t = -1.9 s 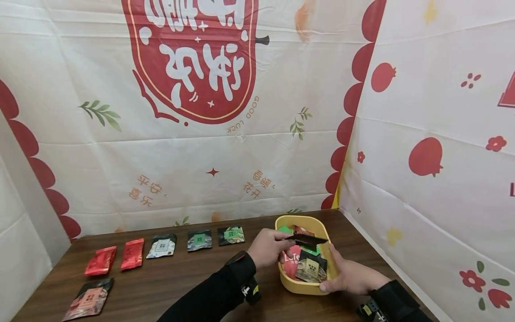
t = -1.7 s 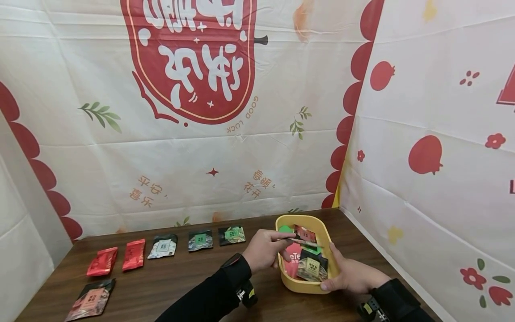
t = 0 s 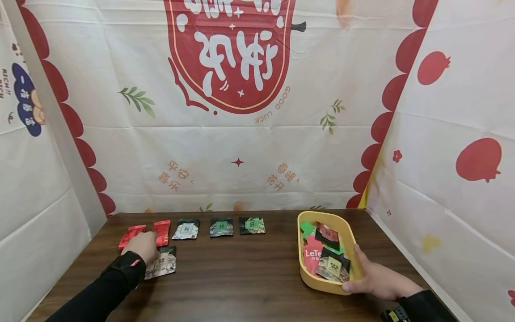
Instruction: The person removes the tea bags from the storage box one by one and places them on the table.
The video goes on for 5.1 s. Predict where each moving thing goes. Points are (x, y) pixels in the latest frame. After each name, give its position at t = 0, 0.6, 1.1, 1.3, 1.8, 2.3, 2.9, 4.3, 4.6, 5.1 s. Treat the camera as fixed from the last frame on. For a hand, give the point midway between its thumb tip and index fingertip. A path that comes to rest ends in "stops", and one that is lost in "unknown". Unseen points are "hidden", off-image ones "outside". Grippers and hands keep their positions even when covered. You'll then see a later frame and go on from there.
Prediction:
black tea bag with yellow label: (333, 266) (333, 266) (333, 266) (333, 266) (347, 265) (352, 265) (325, 240) (204, 258) (208, 259) (203, 257)
left hand: (165, 249) (209, 234) (330, 246) (348, 259) (347, 274) (354, 263) (320, 242) (205, 263) (220, 253) (319, 246)

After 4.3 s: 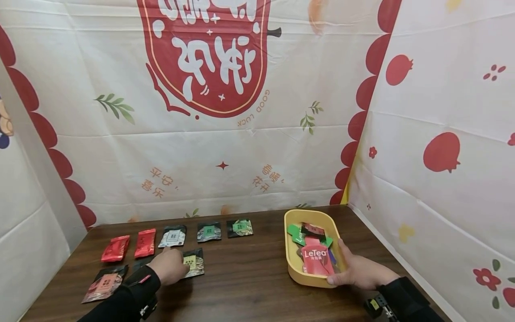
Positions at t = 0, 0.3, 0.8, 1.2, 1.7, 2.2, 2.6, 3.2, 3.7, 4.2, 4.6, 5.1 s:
pink LeTea packet: (316, 257) (316, 257) (316, 257) (322, 255) (324, 254) (324, 247) (324, 242) (272, 229) (232, 250) (236, 254) stops
left hand: (193, 269) (208, 257) (305, 243) (314, 252) (319, 256) (323, 250) (325, 238) (272, 220) (239, 247) (240, 255) (240, 257) (245, 248)

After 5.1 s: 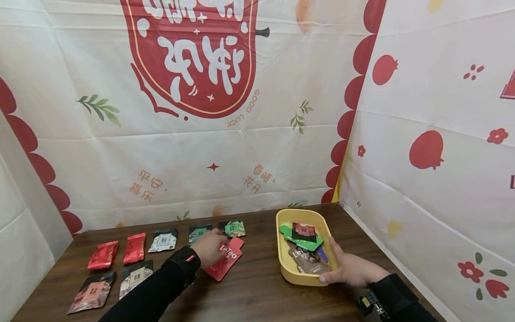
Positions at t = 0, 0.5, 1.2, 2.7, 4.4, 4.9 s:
black and red tea bag: (304, 232) (304, 232) (309, 233) (279, 214) outside hidden
left hand: (237, 250) (295, 220) (311, 239) (281, 209) outside unknown

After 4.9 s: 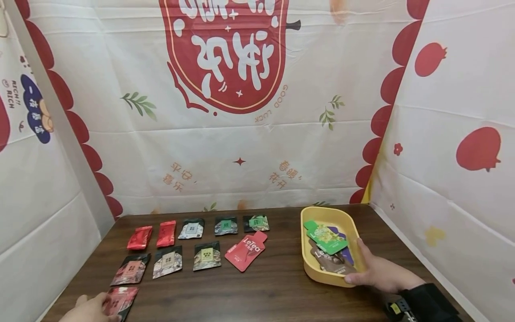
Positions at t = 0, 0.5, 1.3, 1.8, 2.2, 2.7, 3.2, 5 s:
green LeTea packet: (325, 237) (325, 237) (325, 237) (343, 252) (345, 252) (345, 235) (310, 239) (191, 301)

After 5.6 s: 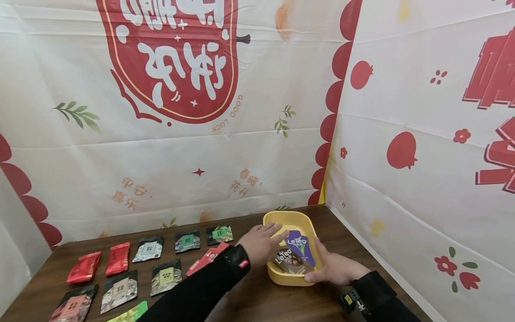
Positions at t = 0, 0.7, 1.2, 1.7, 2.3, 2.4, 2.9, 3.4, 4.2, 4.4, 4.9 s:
brown LeTea packet: (290, 261) (296, 264) (295, 257) (283, 232) (233, 302) (228, 310) (201, 316) (190, 310) (173, 308) stops
left hand: (290, 242) (296, 265) (300, 256) (282, 240) (238, 309) outside outside outside (304, 248) (305, 249) (311, 262)

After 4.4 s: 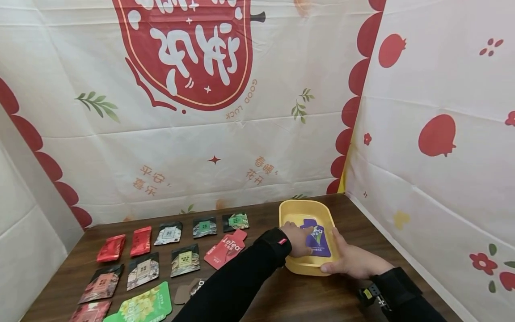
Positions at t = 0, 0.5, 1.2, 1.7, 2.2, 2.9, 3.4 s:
purple LeTea packet: (315, 238) (316, 238) (319, 237) (320, 230) (293, 213) (258, 220) (258, 261)
left hand: (322, 240) (328, 254) (329, 246) (328, 242) (299, 221) (258, 224) (259, 259)

